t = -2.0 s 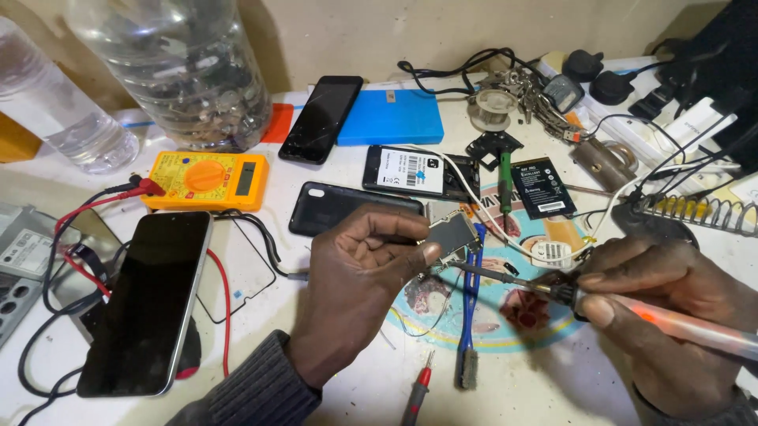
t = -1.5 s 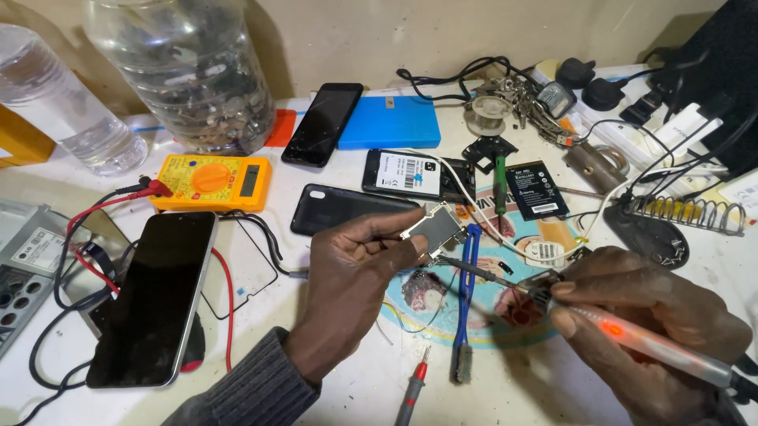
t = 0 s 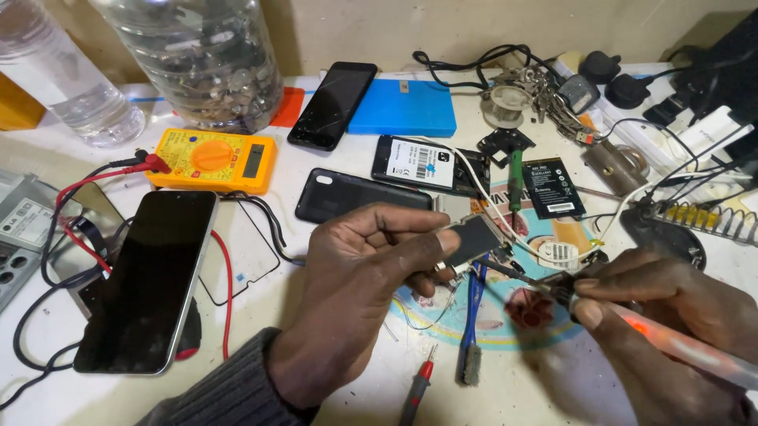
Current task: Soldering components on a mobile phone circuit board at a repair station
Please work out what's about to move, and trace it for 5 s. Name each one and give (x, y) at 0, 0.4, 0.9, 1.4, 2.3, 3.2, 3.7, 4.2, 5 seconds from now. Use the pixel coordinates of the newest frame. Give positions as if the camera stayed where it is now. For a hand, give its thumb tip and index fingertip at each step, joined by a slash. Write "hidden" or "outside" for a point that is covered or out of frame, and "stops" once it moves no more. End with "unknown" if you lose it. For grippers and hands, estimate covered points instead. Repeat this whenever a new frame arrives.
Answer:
phone circuit board with dark shield: (469, 241) (484, 252) (474, 252) (461, 244) (462, 249) (466, 262) (476, 274) (483, 270) (443, 207)
soldering iron with translucent handle: (566, 295) (568, 292) (655, 350) (657, 373) (617, 368) (614, 361) (653, 356) (680, 363) (636, 299)
left hand: (455, 240)/(448, 222) (470, 245)/(463, 236) (461, 234)/(455, 229) (450, 227)/(443, 225) (449, 232)/(445, 229) (458, 246)/(456, 239) (468, 255)/(462, 251) (476, 251)/(466, 247) (455, 236)/(432, 219)
right hand: (578, 298)/(588, 292) (582, 297)/(590, 289) (685, 371)/(676, 348) (648, 374)/(646, 382) (657, 403)/(648, 369) (638, 377)/(638, 347) (690, 366)/(669, 348) (696, 352)/(679, 341) (671, 301)/(667, 288)

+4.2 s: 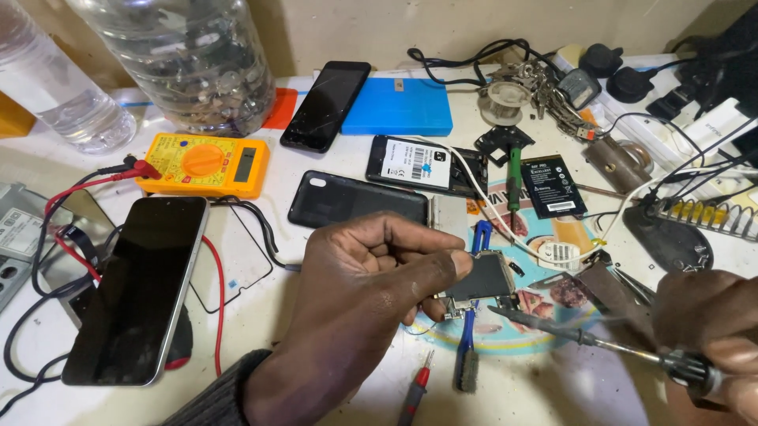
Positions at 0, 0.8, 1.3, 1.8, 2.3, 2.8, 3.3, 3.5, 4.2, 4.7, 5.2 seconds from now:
phone circuit board with dark shield: (478, 278) (437, 212) (440, 214) (440, 212) (437, 215) (435, 216) (435, 215) (435, 216) (434, 216) (435, 217) (421, 221)
soldering iron with translucent handle: (688, 370) (641, 306) (636, 303) (633, 305) (627, 306) (597, 324) (594, 343) (591, 341) (579, 342) (582, 345) (626, 298)
left hand: (470, 259)/(461, 254) (450, 242)/(426, 224) (454, 244)/(424, 235) (454, 245)/(421, 234) (453, 245)/(418, 234) (449, 246)/(415, 236) (448, 246)/(416, 235) (450, 245)/(418, 235) (449, 243)/(418, 235) (450, 245)/(419, 235) (450, 239)/(428, 220)
right hand: (706, 358)/(688, 348) (678, 308)/(674, 294) (675, 309)/(663, 292) (681, 310)/(665, 291) (671, 318)/(667, 292) (606, 355)/(633, 315) (590, 366)/(630, 337) (583, 369)/(627, 335) (576, 382)/(606, 330) (570, 381)/(612, 331) (666, 329)/(658, 285)

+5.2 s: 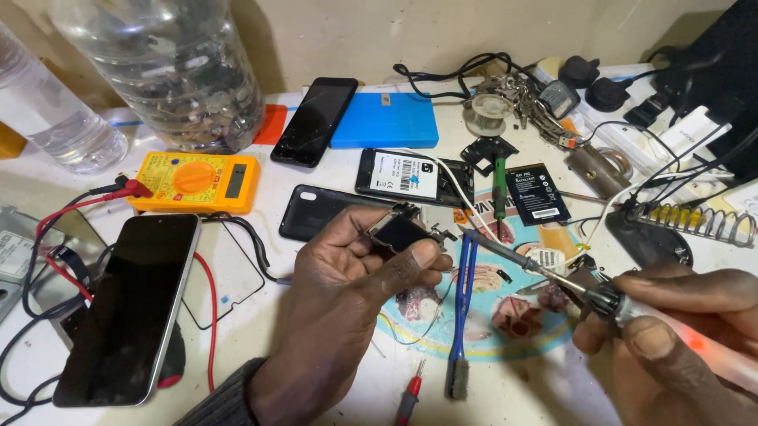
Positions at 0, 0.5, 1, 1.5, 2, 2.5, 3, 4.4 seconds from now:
phone circuit board with dark shield: (405, 232) (408, 233) (407, 233) (408, 234) (413, 237) (421, 240) (411, 230) (421, 235)
soldering iron with translucent handle: (604, 301) (594, 307) (591, 306) (589, 306) (580, 297) (630, 287) (601, 300) (601, 314)
left hand: (433, 248)/(413, 230) (440, 253)/(422, 234) (441, 256)/(420, 237) (439, 258)/(419, 240) (443, 262)/(428, 243) (450, 267)/(438, 246) (410, 247)/(409, 198) (427, 256)/(424, 188)
right hand: (641, 330)/(634, 287) (631, 326)/(628, 300) (624, 336)/(627, 297) (622, 338)/(623, 293) (613, 328)/(616, 295) (665, 299)/(654, 275) (620, 310)/(615, 285) (640, 319)/(625, 286)

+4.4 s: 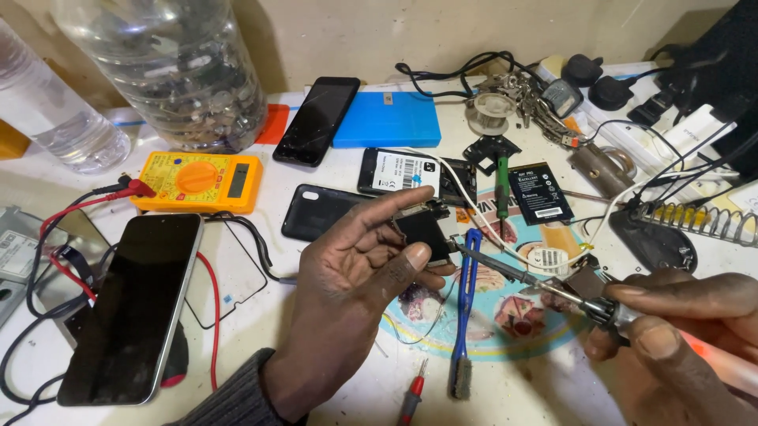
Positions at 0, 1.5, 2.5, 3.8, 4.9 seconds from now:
soldering iron with translucent handle: (602, 311) (577, 301) (629, 300) (625, 284) (620, 283)
left hand: (427, 254)/(425, 186) (420, 250)/(416, 189) (431, 257)/(432, 202) (363, 402)/(337, 306) (321, 383)/(261, 272)
right hand: (641, 316)/(626, 283) (600, 333)/(610, 296) (672, 317)/(656, 299) (656, 291)/(650, 276) (660, 286)/(655, 272)

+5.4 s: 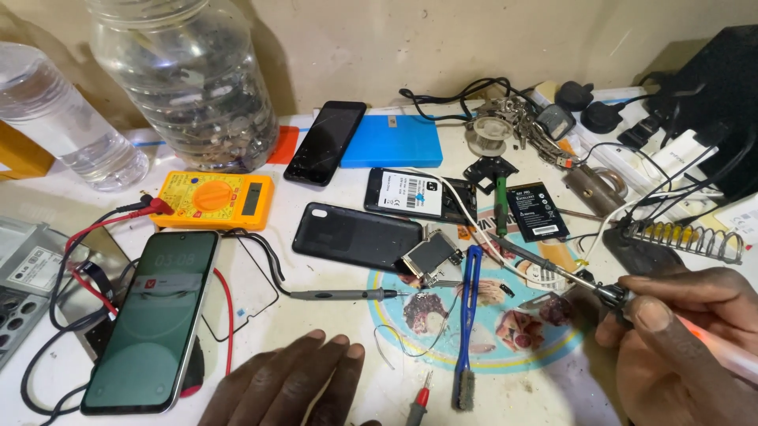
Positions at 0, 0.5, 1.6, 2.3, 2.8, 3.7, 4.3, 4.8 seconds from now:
phone circuit board with dark shield: (430, 254) (430, 254) (430, 254) (435, 256) (452, 242) stops
soldering iron with translucent handle: (614, 296) (603, 299) (597, 299) (553, 320) (561, 330) (538, 326) stops
left hand: (357, 373)/(354, 348) (408, 390)/(417, 360) (429, 396)/(433, 354) (433, 268)/(422, 211) (440, 245)/(442, 230) stops
right hand: (645, 299)/(645, 291) (623, 307)/(635, 291) (624, 313)/(629, 287) (556, 336)/(571, 322) (560, 339)/(587, 339) (534, 334)/(559, 341) stops

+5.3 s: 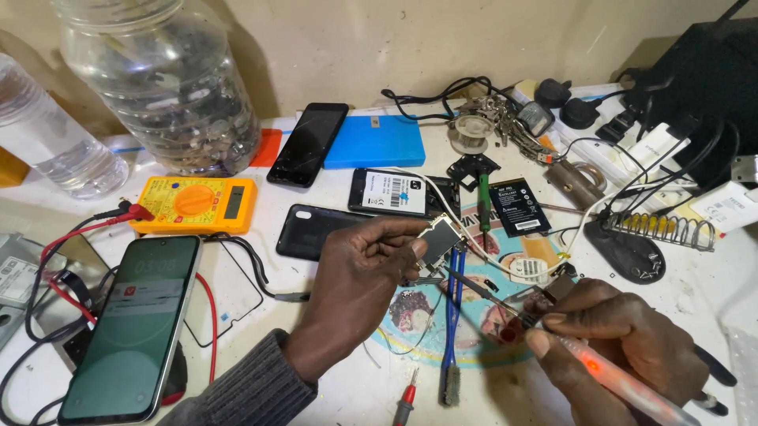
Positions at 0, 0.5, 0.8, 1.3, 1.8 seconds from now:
soldering iron with translucent handle: (529, 321) (523, 319) (519, 317) (524, 319) (581, 301)
right hand: (526, 325)/(552, 334) (520, 325)/(547, 334) (517, 326)/(543, 333) (524, 323)/(550, 332) (582, 310)/(617, 309)

